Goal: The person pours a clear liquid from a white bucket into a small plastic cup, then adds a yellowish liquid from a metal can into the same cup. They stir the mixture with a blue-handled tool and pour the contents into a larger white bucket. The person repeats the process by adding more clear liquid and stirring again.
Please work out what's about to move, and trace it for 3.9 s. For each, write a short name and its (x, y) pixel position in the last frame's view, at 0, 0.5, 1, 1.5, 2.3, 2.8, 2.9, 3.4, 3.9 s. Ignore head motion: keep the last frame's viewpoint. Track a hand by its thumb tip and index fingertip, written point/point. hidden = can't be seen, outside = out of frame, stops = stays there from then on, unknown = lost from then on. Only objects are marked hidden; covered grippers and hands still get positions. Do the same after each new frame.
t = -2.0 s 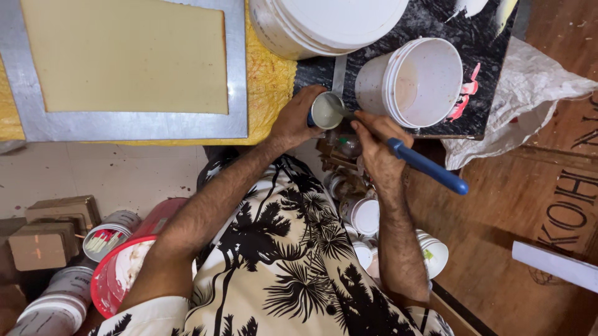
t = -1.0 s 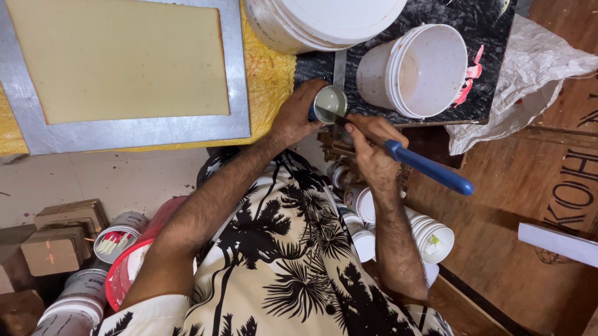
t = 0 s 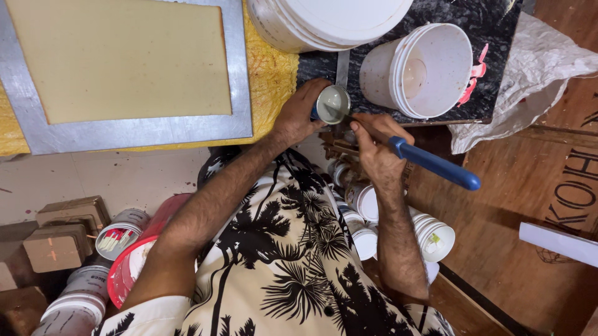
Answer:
blue-handled palette knife: (396, 145) (394, 146) (393, 150) (379, 162) (386, 159) (371, 167) (373, 166) (385, 157) (390, 163)
right hand: (355, 124)/(357, 115) (358, 121)/(360, 113) (356, 120)/(360, 113) (343, 132)/(346, 124) (354, 128)/(356, 119) (346, 130)/(347, 121) (348, 131)/(351, 122) (352, 122)/(353, 116) (355, 129)/(358, 121)

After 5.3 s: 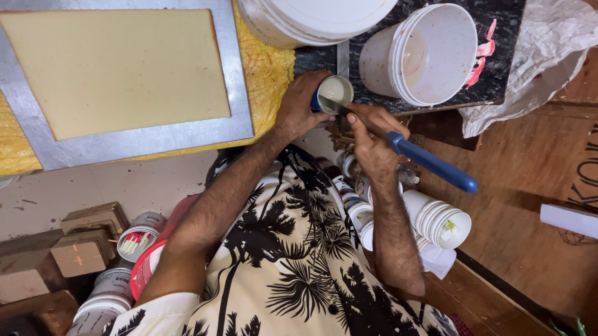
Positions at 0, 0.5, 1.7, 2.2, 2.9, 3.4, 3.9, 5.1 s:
blue-handled palette knife: (394, 140) (402, 135) (391, 151) (390, 144) (395, 138) (388, 141) (398, 137) (395, 142)
left hand: (338, 120)/(330, 72) (336, 116)/(329, 73) (339, 118)/(335, 72) (339, 115)/(337, 72) (340, 120)/(337, 74) (339, 123)/(348, 74) stops
right hand: (352, 114)/(354, 106) (356, 116)/(357, 108) (353, 120)/(355, 112) (359, 112)/(360, 105) (360, 111)/(359, 106) (358, 111)/(359, 102) (361, 105)/(362, 99) (355, 115)/(357, 106)

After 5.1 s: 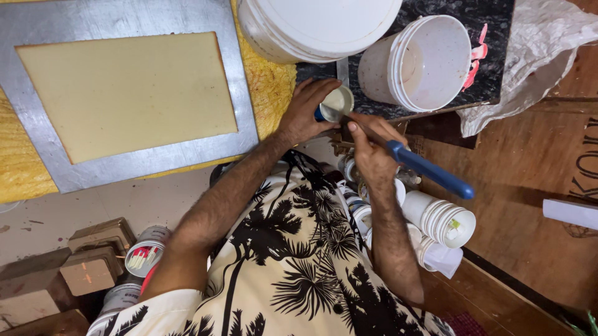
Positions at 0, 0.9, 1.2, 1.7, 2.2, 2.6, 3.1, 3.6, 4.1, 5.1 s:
blue-handled palette knife: (393, 147) (385, 136) (396, 133) (389, 141) (393, 132) (392, 135) (377, 154) (379, 149) (425, 99) (443, 166)
left hand: (340, 129)/(341, 80) (339, 130)/(339, 81) (338, 130)/(339, 81) (336, 136)/(348, 79) (339, 129)/(342, 80) (338, 136)/(352, 75) (337, 133)/(351, 84) stops
right hand: (353, 123)/(354, 114) (353, 113)/(355, 109) (354, 114)/(356, 107) (351, 115)/(351, 110) (358, 107)/(377, 101) (357, 112)/(357, 105) (337, 124)/(338, 117) (348, 120)/(349, 112) (372, 100)/(374, 96) (392, 133)/(396, 123)

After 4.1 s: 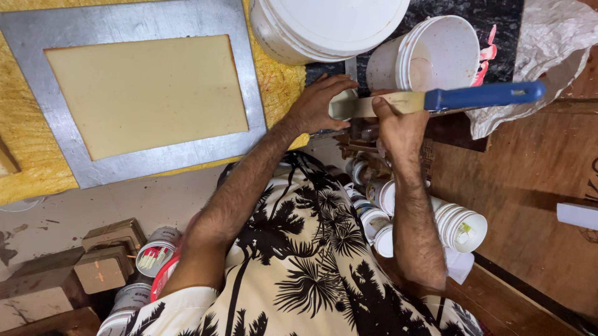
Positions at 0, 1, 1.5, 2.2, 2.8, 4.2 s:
blue-handled palette knife: (432, 100) (449, 167) (421, 165) (407, 139) (407, 130) (403, 128)
right hand: (378, 101)/(380, 97) (398, 134)/(402, 124) (379, 135)/(382, 126) (364, 114)/(364, 112) (365, 109)/(364, 107) (361, 110)/(361, 105)

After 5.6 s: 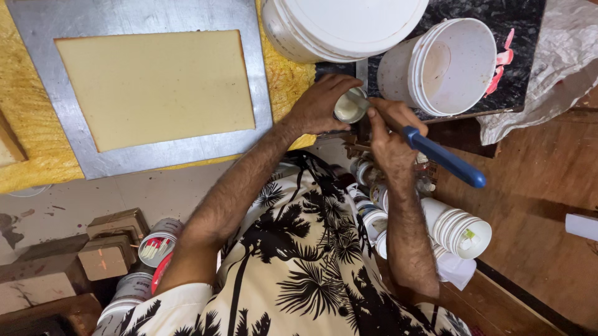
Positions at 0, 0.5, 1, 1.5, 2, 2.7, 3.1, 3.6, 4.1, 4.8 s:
blue-handled palette knife: (411, 136) (412, 137) (415, 136) (413, 132) (416, 138) (411, 142) (397, 153) (399, 139) (381, 148) (396, 161)
left hand: (348, 134)/(362, 82) (355, 130)/(351, 80) (345, 131)/(360, 78) (352, 129)/(355, 81) (348, 133)/(360, 74) (354, 127)/(356, 81) (359, 128)/(355, 82) (353, 127)/(354, 82) (356, 125)/(354, 81) (357, 124)/(355, 81)
right hand: (372, 108)/(371, 106) (373, 114)/(373, 107) (373, 113)/(373, 106) (372, 108)/(373, 102) (371, 112)/(371, 107) (377, 112)/(377, 106) (356, 123)/(355, 118) (368, 120)/(369, 112) (364, 117)/(369, 106) (365, 124)/(366, 117)

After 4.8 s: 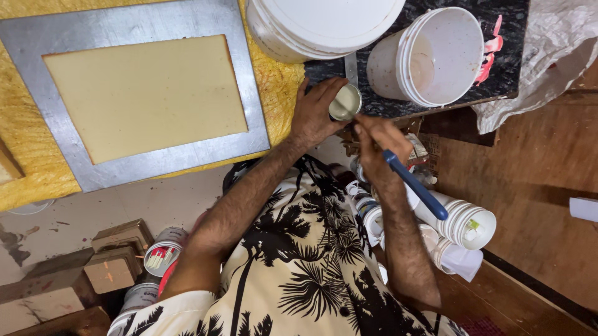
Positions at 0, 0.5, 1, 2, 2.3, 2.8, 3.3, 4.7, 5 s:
blue-handled palette knife: (390, 157) (402, 129) (417, 117) (414, 116) (415, 119) (415, 121) (415, 121) (407, 201) (444, 220)
right hand: (356, 121)/(356, 115) (367, 105)/(368, 101) (370, 101)/(373, 98) (366, 111)/(370, 104) (368, 107)/(373, 105) (365, 108)/(370, 104) (369, 100)/(373, 99) (372, 171)/(371, 160) (399, 171)/(399, 172)

